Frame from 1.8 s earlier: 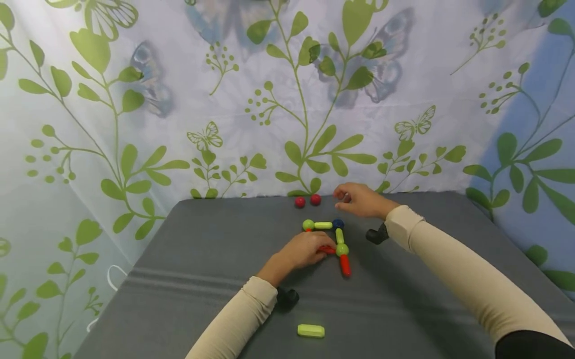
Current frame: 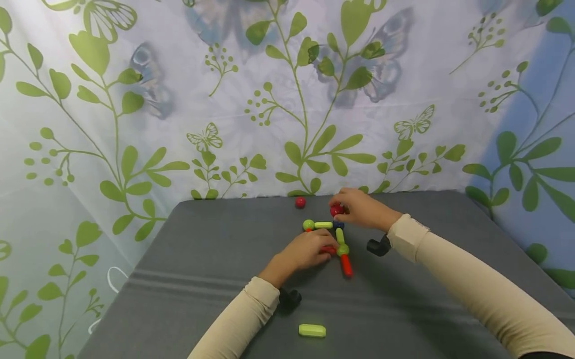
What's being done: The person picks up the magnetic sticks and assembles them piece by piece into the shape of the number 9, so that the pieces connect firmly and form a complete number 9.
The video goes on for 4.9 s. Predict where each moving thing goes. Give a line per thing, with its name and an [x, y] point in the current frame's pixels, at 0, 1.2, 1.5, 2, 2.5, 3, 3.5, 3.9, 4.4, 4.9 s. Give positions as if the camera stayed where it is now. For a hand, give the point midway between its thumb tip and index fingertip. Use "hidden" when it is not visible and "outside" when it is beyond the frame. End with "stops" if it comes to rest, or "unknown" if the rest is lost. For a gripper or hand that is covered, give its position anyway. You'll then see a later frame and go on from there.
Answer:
red magnetic ball: [336, 210] [351, 283] [349, 284] stops
lime green magnetic stick: [312, 330] [312, 330] [312, 330] [312, 330] [312, 330] [312, 330] [314, 327] [314, 313] [321, 279] [325, 282]
left hand: [339, 253] [349, 258] [349, 259] [348, 259] [345, 260] [323, 309] [316, 327] [314, 313] [322, 283] [326, 285]
right hand: [336, 215] [352, 291] [350, 291] stops

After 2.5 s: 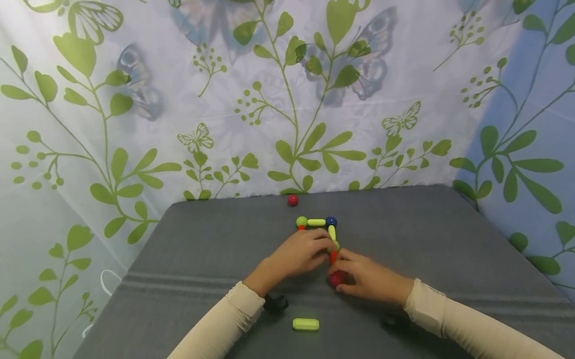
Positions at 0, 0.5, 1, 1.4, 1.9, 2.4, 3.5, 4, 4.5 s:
lime green magnetic stick: [305, 324] [305, 324] [307, 321] [306, 308] [314, 275] stops
left hand: [336, 256] [315, 303] [308, 321] [306, 308] [314, 279] [318, 280] [292, 212] [300, 199] [300, 206]

